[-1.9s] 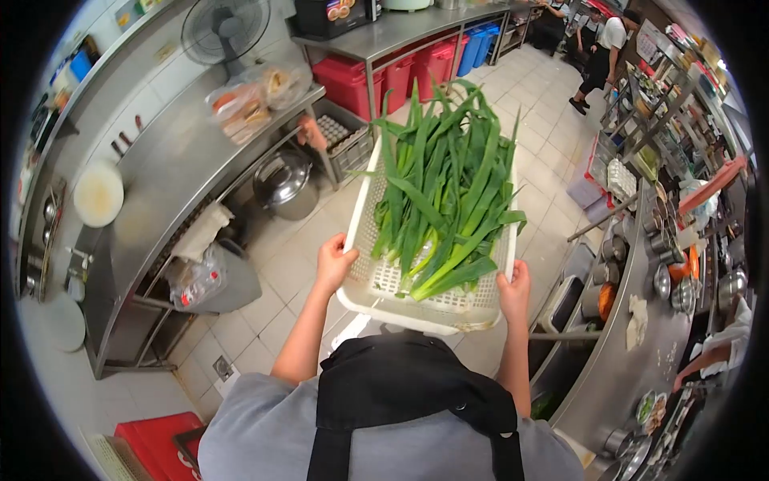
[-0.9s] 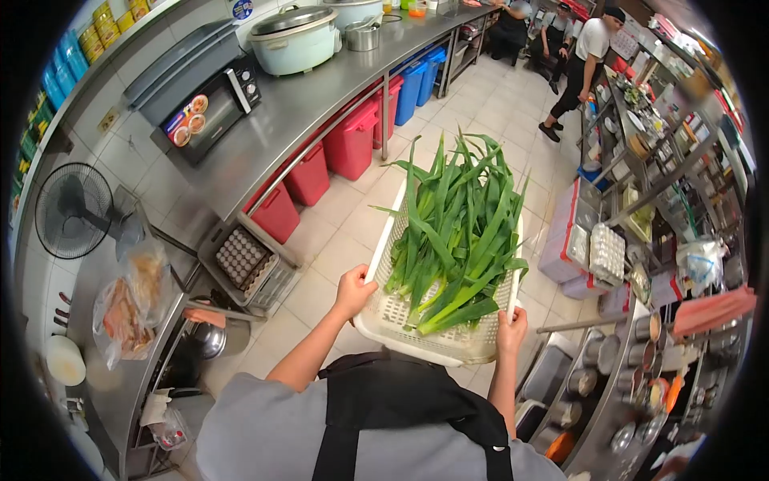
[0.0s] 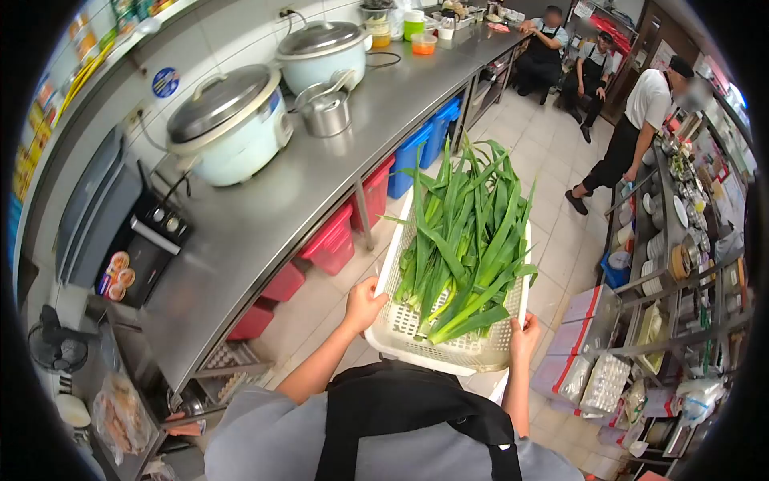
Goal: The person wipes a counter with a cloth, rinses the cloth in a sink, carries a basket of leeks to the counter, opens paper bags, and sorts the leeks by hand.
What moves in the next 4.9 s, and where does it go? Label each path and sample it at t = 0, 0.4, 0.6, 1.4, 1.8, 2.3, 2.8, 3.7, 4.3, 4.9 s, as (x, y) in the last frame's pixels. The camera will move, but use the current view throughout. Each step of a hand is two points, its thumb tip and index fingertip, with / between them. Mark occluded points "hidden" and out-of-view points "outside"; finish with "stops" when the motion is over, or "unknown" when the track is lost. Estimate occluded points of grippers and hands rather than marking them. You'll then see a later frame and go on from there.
white plastic basket of leeks: (457, 265) (441, 151) (426, 110) (418, 73) (416, 69) stops
small pink rag: hidden hidden hidden (402, 97) (403, 74) (451, 20) hidden hidden hidden hidden
left hand: (384, 294)/(383, 288) (389, 178)/(388, 176) (389, 136)/(387, 135) (384, 74)/(381, 84) (414, 84)/(398, 74) (474, 35)/(469, 25) (495, 53)/(490, 47) (495, 33)/(492, 31) (503, 37)/(497, 36) (493, 49)/(488, 46)
right hand: (512, 320)/(518, 317) (502, 174)/(506, 174) (483, 121)/(486, 119) (465, 69)/(463, 62) (461, 64)/(457, 55) (555, 32)/(556, 35) (553, 25)/(552, 27) (511, 34)/(510, 36) (490, 35)/(491, 37) (508, 11)/(509, 10)

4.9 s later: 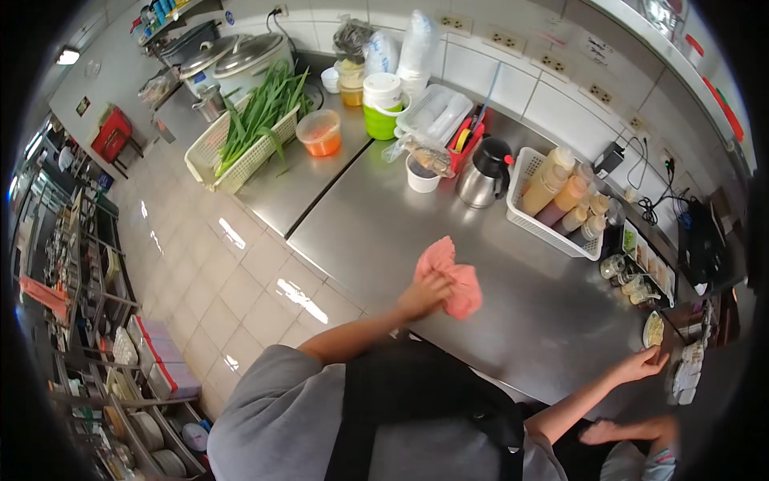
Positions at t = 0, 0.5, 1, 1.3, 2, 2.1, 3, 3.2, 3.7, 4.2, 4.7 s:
pink wiping cloth: (449, 277) (313, 207) (275, 188) (355, 215) (430, 276) (450, 292) (596, 324) (614, 382) (570, 367) (566, 368) (571, 338)
left hand: (444, 300)/(452, 285) (346, 223)/(342, 207) (286, 193)/(289, 183) (368, 235)/(372, 231) (440, 278)/(436, 258) (457, 288)/(455, 273) (510, 337)/(519, 328) (487, 330)/(494, 326) (498, 358)/(501, 356) (505, 367)/(507, 363) (532, 374)/(536, 368)
right hand: (654, 342)/(664, 348) (546, 275)/(550, 263) (558, 335)/(574, 331) (621, 393)/(619, 377) (632, 360)/(632, 337) (589, 329)/(577, 315) (595, 321)/(598, 316) (619, 379)/(623, 379) (568, 360)/(580, 352) (584, 369)/(580, 359) (558, 342)/(575, 321)

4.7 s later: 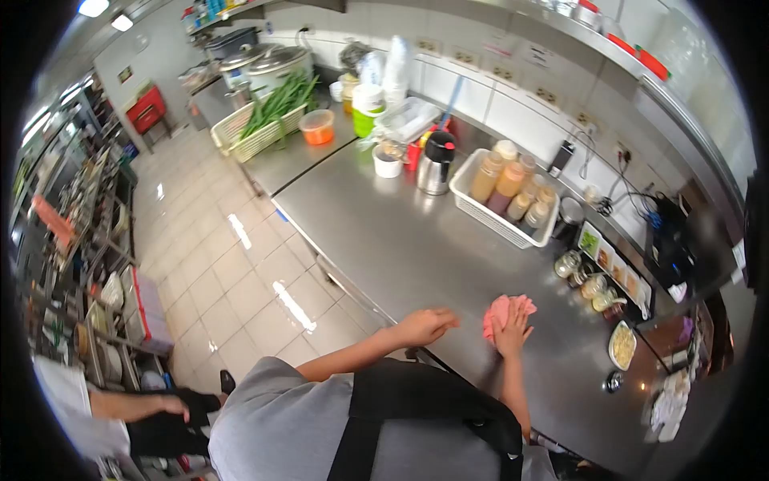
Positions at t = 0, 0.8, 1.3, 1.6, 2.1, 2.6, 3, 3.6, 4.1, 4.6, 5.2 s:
pink wiping cloth: (507, 316) (403, 282) (380, 259) (383, 254) (383, 255) (437, 298) (446, 276) (523, 355) (465, 330) (582, 349) (530, 370)
left hand: (447, 327)/(454, 324) (402, 256)/(409, 257) (395, 272)/(393, 254) (396, 269)/(398, 255) (395, 270)/(399, 257) (436, 316)/(442, 310) (442, 285)/(449, 279) (496, 337)/(515, 334) (427, 319)/(437, 312) (370, 296)/(380, 292) (394, 290)/(402, 289)
right hand: (494, 320)/(514, 302) (540, 315)/(510, 286) (586, 479)/(598, 466) (585, 467)/(597, 450) (583, 457)/(599, 438) (585, 459)/(597, 443) (583, 477)/(595, 465) (557, 362)/(548, 341) (460, 348)/(466, 325) (567, 336)/(584, 338) (531, 383)/(536, 373)

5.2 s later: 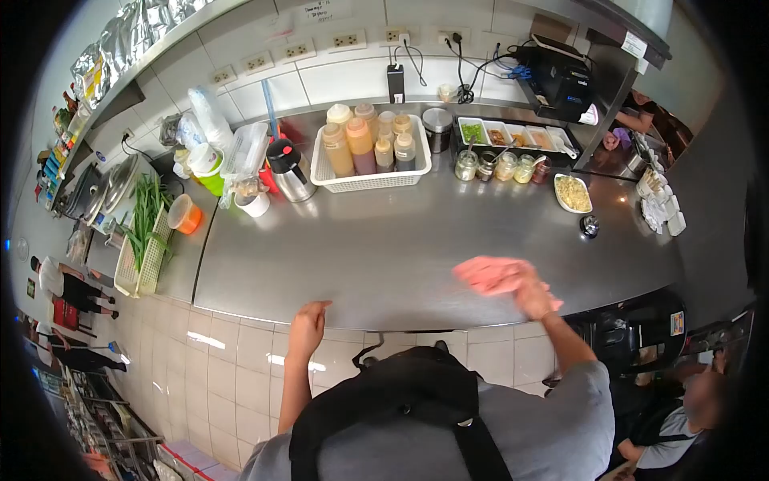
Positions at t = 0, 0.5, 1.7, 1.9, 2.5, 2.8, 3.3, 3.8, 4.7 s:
pink wiping cloth: (502, 278) (391, 275) (557, 283) (498, 239) (467, 265) (358, 224) (221, 303) (506, 264) (486, 219)
left hand: (323, 311)/(329, 304) (341, 313)/(347, 308) (352, 309)/(360, 303) (329, 325)/(335, 319) (301, 347)/(304, 341) (285, 385)/(286, 379) (266, 384)/(267, 379) (298, 322)/(303, 317) (339, 328)/(344, 324)
right hand: (512, 288)/(509, 276) (382, 281)/(379, 259) (558, 270)/(569, 259) (483, 231)/(489, 227) (467, 259)/(468, 244) (361, 212)/(363, 212) (228, 321)/(220, 315) (497, 262)/(507, 244) (470, 233)/(481, 217)

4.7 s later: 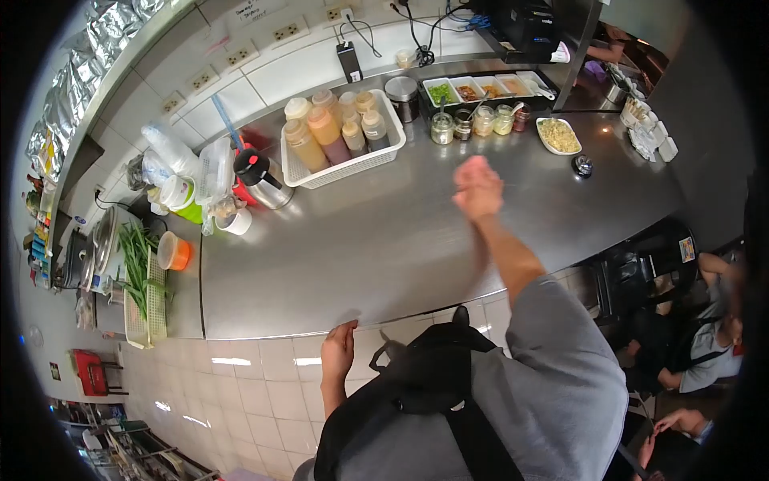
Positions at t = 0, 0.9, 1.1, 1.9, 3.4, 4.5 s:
pink wiping cloth: (475, 180) (365, 267) (367, 281) (353, 275) (292, 284) (292, 284)
brown paper bag: (661, 418) (661, 418) (661, 418) (661, 418) (390, 264) (206, 326)
bunch of red rubber bands: hidden hidden hidden (521, 253) (389, 268) (308, 249)
left hand: (351, 329)/(354, 324) (344, 329)/(348, 322) (325, 340)/(329, 334) (358, 289)/(356, 271) (339, 292)/(322, 293) (213, 366)/(210, 363)
right hand: (462, 198)/(470, 179) (370, 280)/(357, 264) (363, 258)/(355, 248) (392, 296)/(386, 276) (397, 270)/(399, 259) (327, 226)/(334, 220)

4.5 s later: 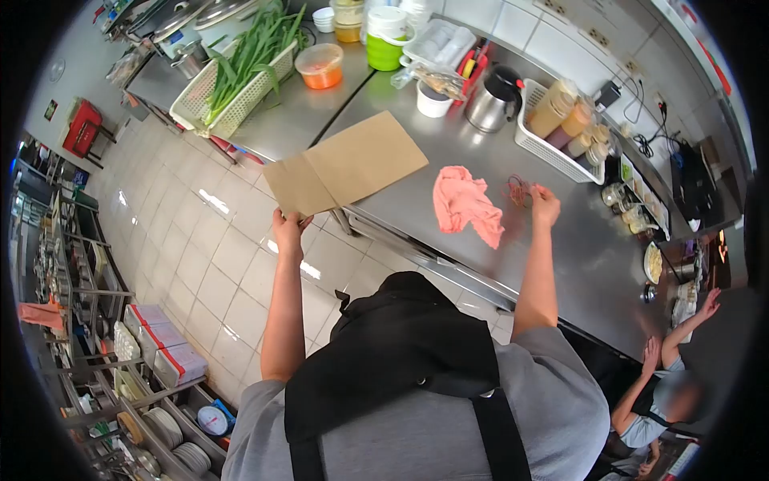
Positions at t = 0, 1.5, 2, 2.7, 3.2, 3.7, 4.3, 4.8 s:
brown paper bag: (346, 165) (301, 95) (275, 67) (310, 126) (295, 122) (316, 125) (319, 140) (318, 163)
bunch of red rubber bands: (519, 191) (442, 125) stops
strip of brown paper: hidden hidden hidden hidden hidden (197, 12) (219, 10) (288, 30)
left hand: (296, 211)/(289, 204) (245, 66)/(243, 47) (244, 35)/(244, 26) (263, 55)/(268, 58) (265, 72)/(274, 58) (266, 71)/(278, 73) (279, 92)/(284, 97) (297, 111)/(303, 117)
right hand: (532, 187)/(536, 187) (270, 72)/(270, 53) (363, 61)/(374, 54) (277, 54)/(285, 48) (268, 64)/(278, 60) (282, 52)/(298, 40) (285, 71)/(292, 69) (325, 97)/(327, 98)

